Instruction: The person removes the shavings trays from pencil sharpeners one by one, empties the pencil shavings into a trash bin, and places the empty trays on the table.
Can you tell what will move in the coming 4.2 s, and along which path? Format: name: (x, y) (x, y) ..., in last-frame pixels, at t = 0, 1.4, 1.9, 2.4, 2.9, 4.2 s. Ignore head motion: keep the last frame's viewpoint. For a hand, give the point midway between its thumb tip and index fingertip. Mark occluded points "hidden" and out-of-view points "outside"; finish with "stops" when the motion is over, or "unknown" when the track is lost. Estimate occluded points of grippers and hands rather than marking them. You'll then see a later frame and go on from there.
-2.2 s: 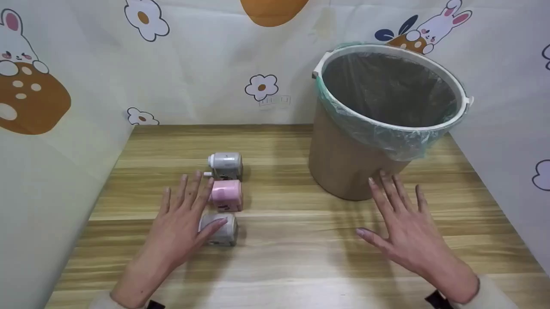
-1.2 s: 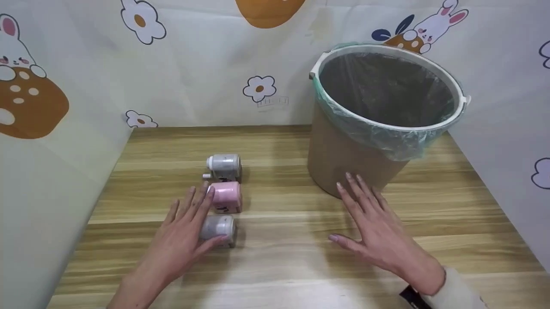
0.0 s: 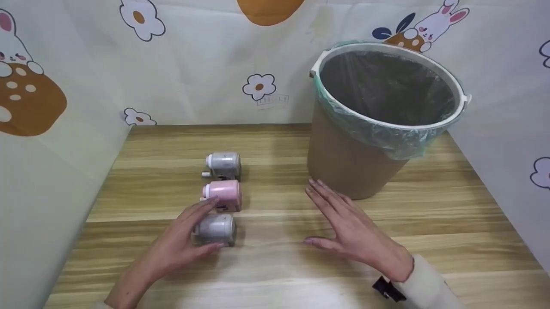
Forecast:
light gray pencil sharpener: (216, 230) (216, 229) (215, 227) (215, 220) (214, 219) (216, 213)
left hand: (217, 224) (221, 230) (221, 229) (220, 222) (220, 221) (223, 215)
right hand: (303, 218) (278, 222) (270, 222) (262, 221) (255, 221) (233, 221)

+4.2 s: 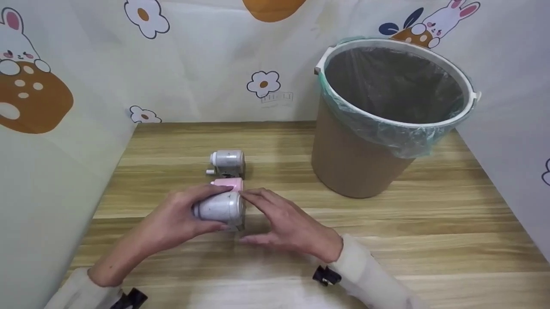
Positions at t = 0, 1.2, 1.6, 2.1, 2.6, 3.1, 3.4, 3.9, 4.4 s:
transparent shavings tray: (235, 225) (236, 219) (237, 220) (238, 220) (239, 214) (245, 214) (249, 213) (256, 212) (262, 211)
right hand: (237, 218) (231, 213) (232, 214) (233, 217) (239, 216) (248, 217) (251, 216) (259, 215) (267, 213)

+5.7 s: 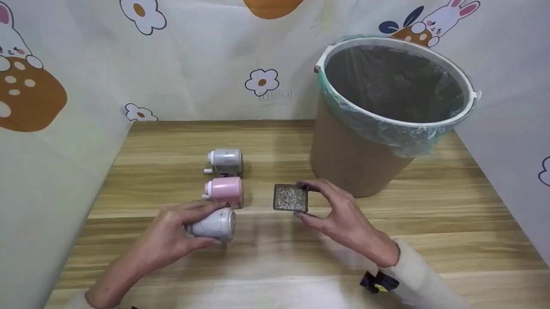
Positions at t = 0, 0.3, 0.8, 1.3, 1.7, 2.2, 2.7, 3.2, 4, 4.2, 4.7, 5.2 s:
transparent shavings tray: (290, 198) (297, 196) (305, 195) (316, 193) (335, 190) (344, 176) (357, 157) (373, 128) (391, 86) (396, 76) (400, 67) (400, 65)
right hand: (296, 201) (302, 199) (310, 198) (321, 196) (340, 194) (349, 180) (363, 162) (379, 136) (395, 94) (404, 86) (411, 74) (409, 69)

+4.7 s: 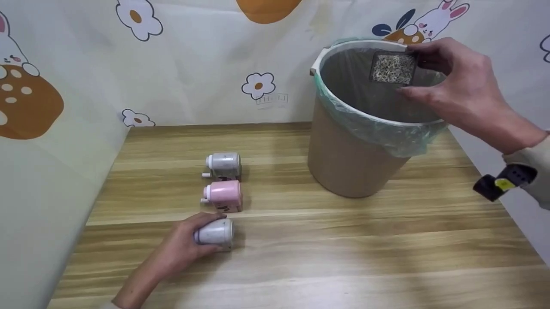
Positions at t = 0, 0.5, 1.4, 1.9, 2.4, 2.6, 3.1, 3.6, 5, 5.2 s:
transparent shavings tray: (393, 68) (393, 67) (391, 70) (391, 68) (391, 73) (392, 73) (394, 72) (396, 77) (407, 88) (409, 93)
left hand: (221, 235) (221, 235) (221, 235) (220, 235) (221, 235) (220, 235) (221, 234) (221, 234) (207, 206) (208, 203)
right hand: (404, 75) (402, 70) (389, 82) (388, 83) (388, 87) (389, 85) (396, 79) (401, 82) (416, 93) (417, 98)

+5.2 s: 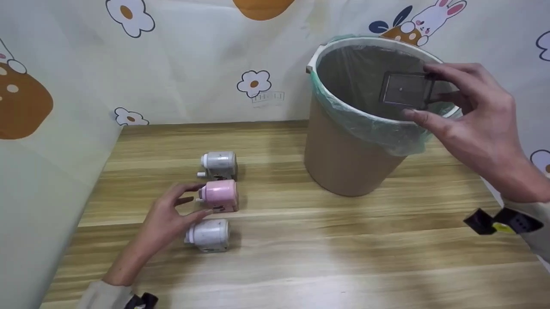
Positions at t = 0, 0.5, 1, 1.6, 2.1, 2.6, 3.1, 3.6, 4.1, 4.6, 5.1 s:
transparent shavings tray: (407, 91) (407, 102) (401, 116) (379, 139) (362, 151) (341, 166) (330, 175) (323, 186) (314, 198) (307, 208) (302, 218)
left hand: (203, 203) (207, 195) (211, 194) (215, 196) stops
right hand: (414, 96) (415, 107) (409, 124) (389, 143) (371, 157) (349, 174) (338, 182) (330, 191) (319, 199) (312, 212) (306, 221)

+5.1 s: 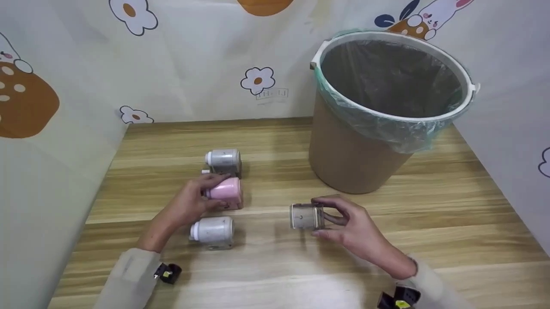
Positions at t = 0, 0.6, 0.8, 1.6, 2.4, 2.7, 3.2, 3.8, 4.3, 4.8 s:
transparent shavings tray: (306, 216) (299, 228) (298, 229) (294, 234) stops
right hand: (310, 219) (302, 232) (300, 233) (295, 237) (295, 237) (296, 236) (297, 238) (297, 239) (295, 236) (291, 228)

